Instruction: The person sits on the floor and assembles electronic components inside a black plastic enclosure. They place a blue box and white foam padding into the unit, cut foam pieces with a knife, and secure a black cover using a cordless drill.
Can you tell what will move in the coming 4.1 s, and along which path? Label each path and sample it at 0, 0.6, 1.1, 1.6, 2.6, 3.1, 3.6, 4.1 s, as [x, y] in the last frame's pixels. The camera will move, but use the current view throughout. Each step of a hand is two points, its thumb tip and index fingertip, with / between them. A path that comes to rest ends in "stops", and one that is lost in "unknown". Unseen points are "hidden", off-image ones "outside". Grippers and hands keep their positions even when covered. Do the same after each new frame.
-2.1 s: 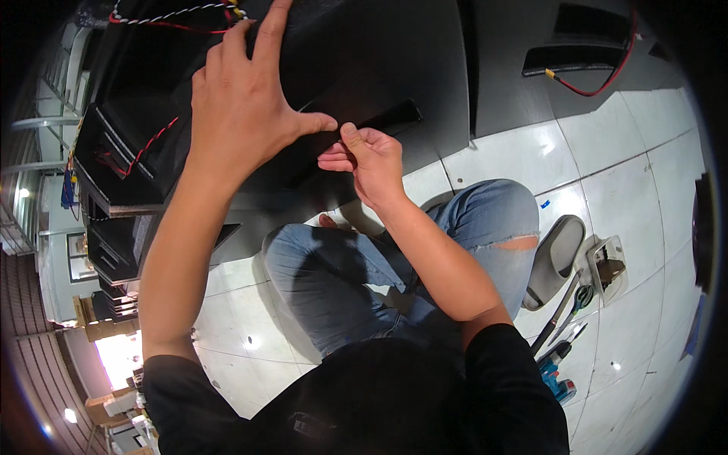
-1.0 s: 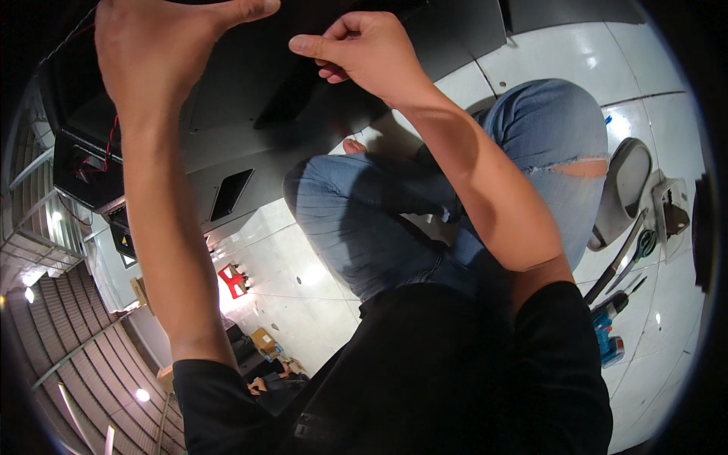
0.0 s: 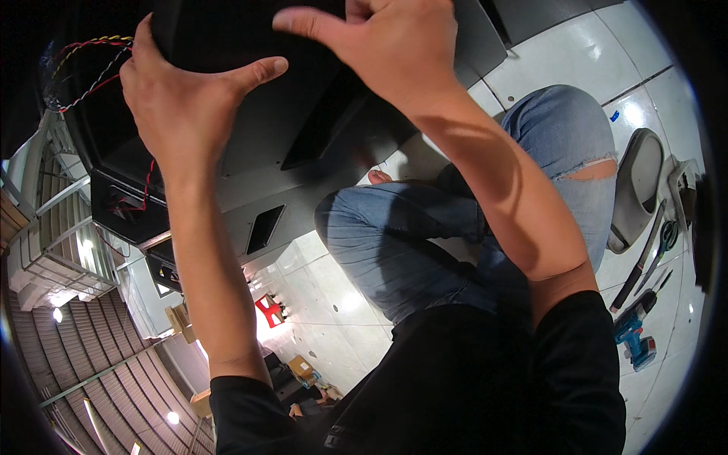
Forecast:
left hand: [275, 66]/[155, 20] [245, 61]/[159, 30] stops
right hand: [289, 8]/[364, 31] [574, 82]/[578, 76] [680, 176]/[681, 174] [673, 172]/[673, 172] [653, 169]/[654, 170] [674, 269]/[675, 269] [669, 260]/[671, 259] [670, 262]/[671, 258]

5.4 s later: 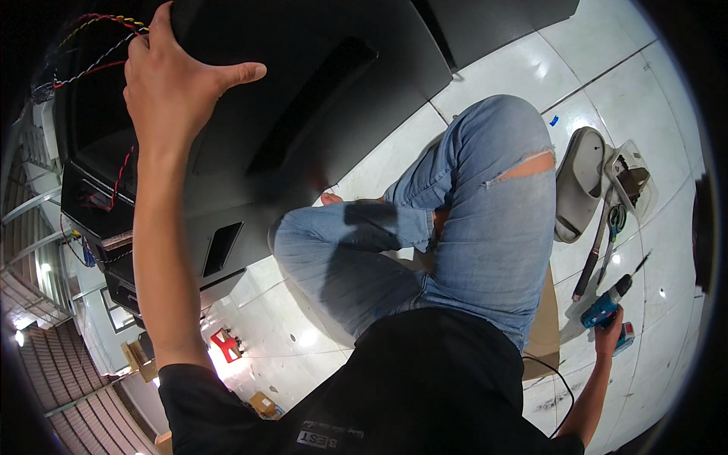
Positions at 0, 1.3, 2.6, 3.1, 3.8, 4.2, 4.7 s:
teal cordless drill: [604, 307] [433, 178] [425, 175] [409, 156] [488, 253] [499, 259] [505, 257]
small black screw: [648, 255] [287, 28] [279, 29] [267, 26] [262, 30] stops
left hand: [257, 67]/[167, 7] [247, 67]/[167, 6] [249, 67]/[166, 6] [252, 68]/[176, 4] [227, 83]/[170, 12] [230, 79]/[172, 13] [236, 73]/[172, 8]
right hand: [601, 322]/[615, 302] [457, 190]/[457, 158] [427, 193]/[437, 146] [413, 183]/[421, 119] [508, 261]/[511, 211] [543, 257]/[541, 222] [595, 143]/[595, 146]

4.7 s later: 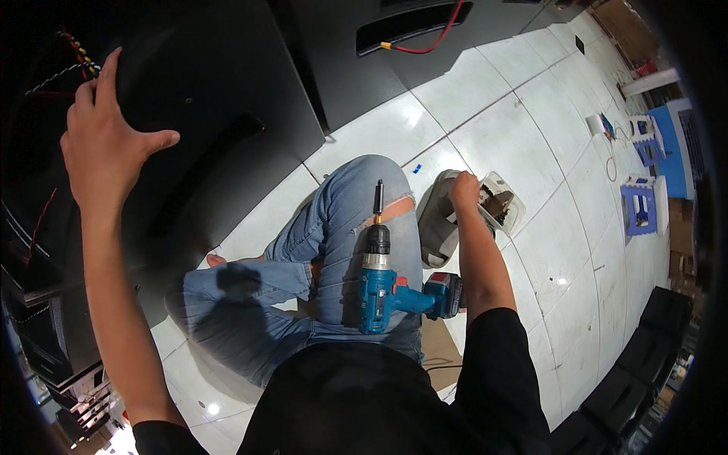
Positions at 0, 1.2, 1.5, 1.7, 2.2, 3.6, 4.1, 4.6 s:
teal cordless drill: [381, 290] [381, 290] [381, 290] [381, 290] [381, 290] [344, 298] [328, 253] [313, 234]
small black screw: hidden [387, 172] [388, 171] [389, 173] [385, 176] [298, 183] [252, 150] [238, 132]
left hand: [150, 132]/[118, 50] [167, 127]/[114, 48] [166, 129]/[112, 50] [164, 128]/[113, 50] [161, 130]/[109, 52] [285, 180]/[299, 183] [238, 145]/[253, 144] [227, 132]/[241, 130]
right hand: [459, 180]/[460, 182] [391, 171]/[391, 169] [390, 171]/[392, 168] [390, 172]/[394, 168] [413, 282]/[409, 250] [380, 301]/[359, 269] [361, 249]/[345, 222] [348, 236]/[332, 202]

